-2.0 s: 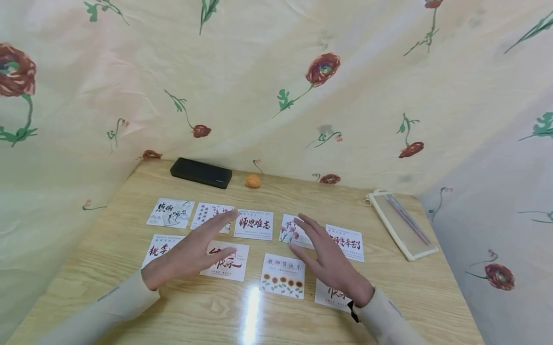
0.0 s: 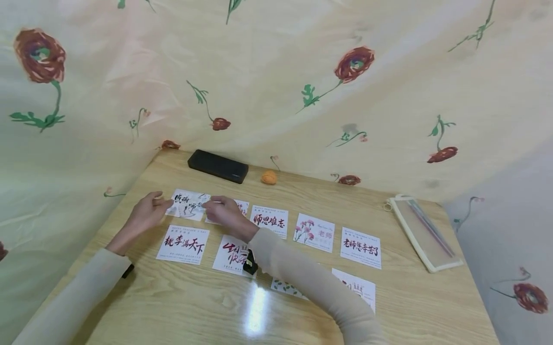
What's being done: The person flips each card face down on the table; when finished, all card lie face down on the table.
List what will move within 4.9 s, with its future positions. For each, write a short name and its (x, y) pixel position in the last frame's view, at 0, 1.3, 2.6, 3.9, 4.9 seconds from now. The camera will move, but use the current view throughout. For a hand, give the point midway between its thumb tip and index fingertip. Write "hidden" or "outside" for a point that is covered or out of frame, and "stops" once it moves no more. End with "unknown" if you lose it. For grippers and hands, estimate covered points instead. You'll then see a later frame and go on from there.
left hand: (174, 195) (178, 197) (193, 193) (175, 200) (179, 204)
right hand: (215, 202) (213, 198) (204, 196) (213, 202) (212, 203)

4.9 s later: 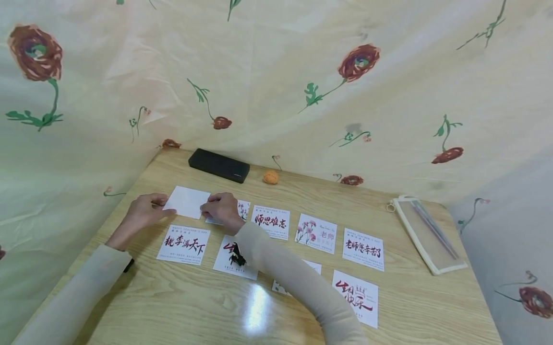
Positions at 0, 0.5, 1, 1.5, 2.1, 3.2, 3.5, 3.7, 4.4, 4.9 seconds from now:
left hand: (179, 204) (193, 199) (219, 203) (228, 207) (228, 207) (229, 209) (229, 210) (231, 210) (240, 208) (240, 205)
right hand: (212, 203) (230, 196) (250, 202) (257, 208) (259, 210) (259, 210) (261, 208) (261, 206) (248, 208) (247, 207)

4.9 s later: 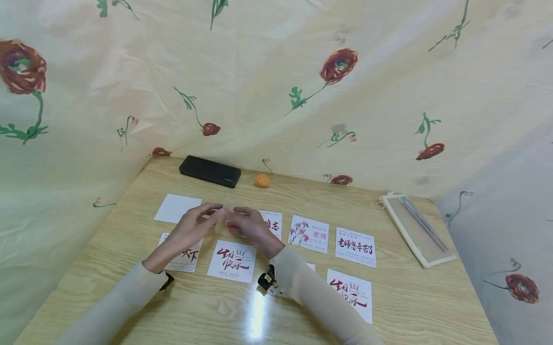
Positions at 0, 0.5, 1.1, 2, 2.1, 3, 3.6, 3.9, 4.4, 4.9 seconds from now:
left hand: (231, 209) (221, 202) (208, 205) (213, 214) (213, 215) (216, 213) (234, 212) (245, 215) (254, 222) (257, 222)
right hand: (238, 210) (240, 209) (247, 210) (249, 212) (249, 212) (256, 210) (281, 206) (292, 212) (296, 219) (294, 220)

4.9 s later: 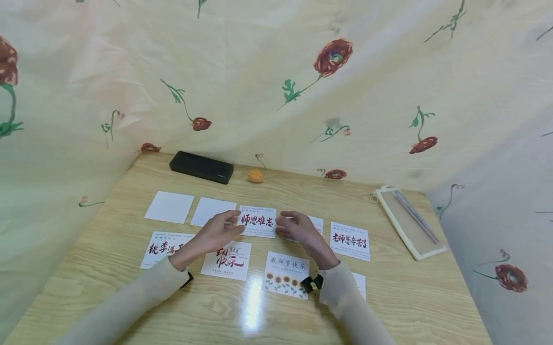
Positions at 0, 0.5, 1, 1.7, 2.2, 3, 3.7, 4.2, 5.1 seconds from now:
left hand: (251, 219) (251, 219) (256, 221) (257, 222) (269, 219) (267, 212) (253, 211) (249, 218) (249, 221)
right hand: (288, 216) (286, 217) (286, 217) (288, 213) (280, 216) (273, 213) (283, 217) (286, 219) (289, 219)

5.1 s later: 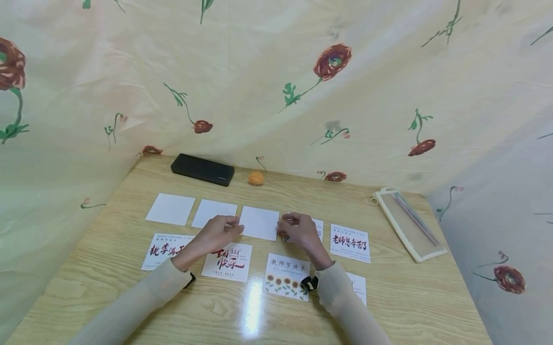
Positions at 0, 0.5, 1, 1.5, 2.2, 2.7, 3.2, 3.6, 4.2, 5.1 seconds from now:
card with pink carnations and 老师 text: (319, 229) (319, 229) (319, 229) (319, 229) (311, 233) (310, 231) (313, 230) (311, 227) (309, 227) (306, 231)
left hand: (250, 223) (265, 222) (288, 225) (299, 229) (300, 230) (299, 230) (306, 230) (313, 230) (309, 224) (295, 230)
right hand: (289, 220) (307, 222) (330, 230) (336, 236) (334, 233) (336, 233) (333, 229) (322, 233) (318, 230) (330, 231)

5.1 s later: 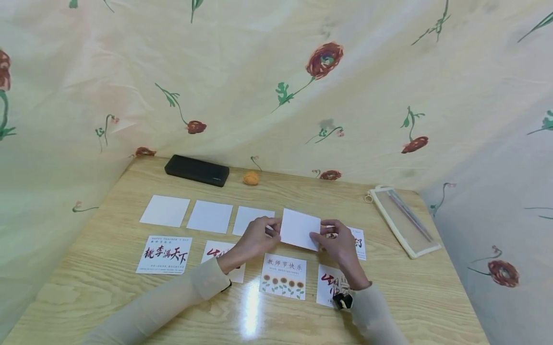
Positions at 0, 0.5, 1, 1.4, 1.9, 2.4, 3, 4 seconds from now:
left hand: (290, 229) (295, 234) (295, 235) (296, 236) (312, 235) (331, 235) (341, 238) (346, 240)
right hand: (325, 229) (327, 230) (326, 228) (328, 228) (337, 228) (357, 231) (376, 239) (378, 240)

